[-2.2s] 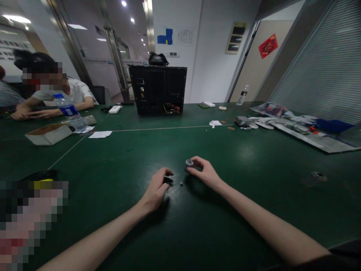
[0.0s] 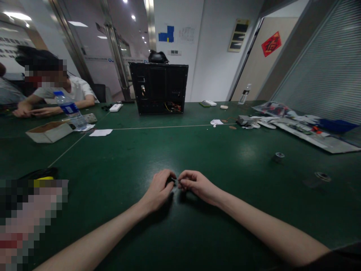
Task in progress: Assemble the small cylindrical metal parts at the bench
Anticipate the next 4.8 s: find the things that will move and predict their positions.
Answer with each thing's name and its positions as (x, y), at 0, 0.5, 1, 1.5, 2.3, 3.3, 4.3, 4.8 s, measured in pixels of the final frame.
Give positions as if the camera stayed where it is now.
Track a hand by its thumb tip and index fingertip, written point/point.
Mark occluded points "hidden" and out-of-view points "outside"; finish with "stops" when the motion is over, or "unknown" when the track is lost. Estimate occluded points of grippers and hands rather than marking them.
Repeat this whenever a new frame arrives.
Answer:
right hand: (181, 183)/(179, 182) (183, 177)/(180, 179) (184, 176)/(183, 178) (184, 183)/(181, 179) (183, 187)/(183, 181) (286, 147)/(287, 144) (280, 153)/(281, 152) (282, 154)/(282, 153)

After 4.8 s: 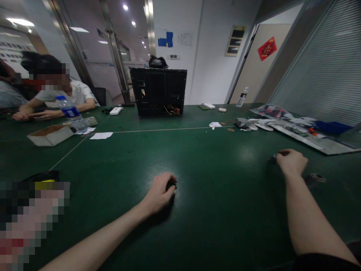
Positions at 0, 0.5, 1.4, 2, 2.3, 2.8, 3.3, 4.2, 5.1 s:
larger silver metal cylinder: (315, 181) (315, 181) (312, 178) (184, 190) (170, 195) (172, 193) (173, 193) (175, 187) (173, 187)
left hand: (174, 186)/(178, 185) (174, 186)/(178, 185) (172, 188)/(175, 187) (171, 185)/(175, 184) (170, 181)/(174, 186) (170, 180)/(175, 188) (172, 179)/(175, 188) (175, 180)/(176, 186) (177, 183)/(175, 188)
right hand: (278, 155)/(279, 154) (277, 155)/(277, 155) (304, 180)/(312, 177) (188, 197)/(181, 179) (176, 204)/(166, 184) (176, 205)/(168, 181) (176, 205)/(172, 187) (175, 193)/(175, 176) (175, 200)/(175, 176)

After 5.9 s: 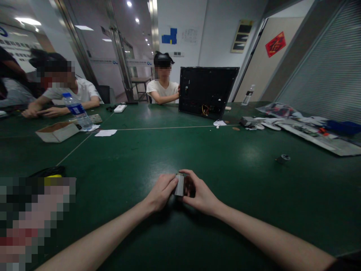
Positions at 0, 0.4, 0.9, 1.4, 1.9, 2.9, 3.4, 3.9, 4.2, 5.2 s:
left hand: (179, 178)/(181, 189) (180, 179)/(181, 190) (180, 177)/(181, 188) (178, 178)/(179, 187) (180, 177)/(181, 190) (176, 178)/(182, 185) (179, 177)/(183, 189) (186, 183)/(184, 189) (181, 177)/(185, 191) (185, 192)/(184, 191)
right hand: (180, 200)/(180, 174) (179, 201)/(178, 175) (179, 199)/(180, 175) (182, 199)/(179, 174) (178, 199)/(178, 175) (179, 203)/(178, 177) (180, 203)/(181, 177) (184, 199)/(182, 174) (186, 200)/(182, 176) (188, 196)/(183, 181)

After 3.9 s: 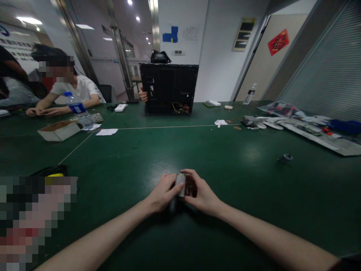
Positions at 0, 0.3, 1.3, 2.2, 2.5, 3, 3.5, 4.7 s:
left hand: (185, 183)/(184, 189) (180, 177)/(184, 191) (184, 192)/(183, 190) (178, 182)/(182, 193) (181, 183)/(182, 195) (185, 187)/(185, 191) (177, 180)/(181, 191) (187, 189)/(184, 196)
right hand: (183, 199)/(181, 174) (185, 200)/(181, 176) (187, 196)/(182, 181) (185, 204)/(181, 177) (184, 202)/(183, 176) stops

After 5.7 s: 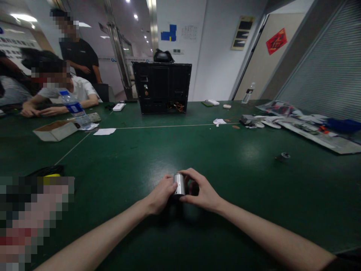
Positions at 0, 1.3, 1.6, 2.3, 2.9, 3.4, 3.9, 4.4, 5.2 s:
left hand: (178, 181)/(184, 195) (182, 183)/(185, 193) (180, 182)/(182, 194) (178, 176)/(184, 192) (177, 177)/(183, 201) (187, 188)/(184, 196) (184, 191)/(186, 184) (185, 194)/(186, 184) (182, 188)/(181, 180)
right hand: (180, 201)/(178, 176) (179, 204)/(177, 174) (179, 204)/(177, 174) (179, 202)/(178, 176) (181, 189)/(180, 180) (180, 200)/(179, 176) (186, 190)/(180, 183) (183, 186)/(183, 186) (188, 184)/(184, 181)

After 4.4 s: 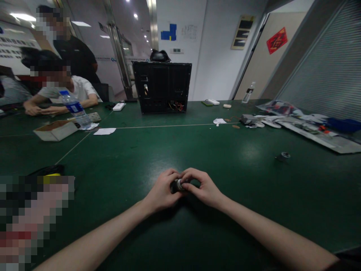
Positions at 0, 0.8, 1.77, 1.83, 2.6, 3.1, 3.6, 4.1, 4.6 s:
larger silver metal cylinder: (178, 185) (178, 182) (178, 183) (177, 183) (297, 172) (331, 182) stops
left hand: (185, 193)/(186, 184) (182, 188)/(182, 180) (167, 168)/(176, 175) (167, 168)/(176, 175) (168, 170)/(178, 177) (170, 172)/(179, 179) (172, 173)/(179, 180) (173, 173)/(180, 180) (175, 173)/(180, 181)
right hand: (184, 186)/(184, 186) (189, 184)/(184, 181) (178, 195)/(176, 179) (178, 194)/(176, 179) (284, 172)/(291, 172) (316, 171)/(325, 157) (189, 190)/(183, 184) (184, 188)/(181, 184) (185, 181)/(182, 181)

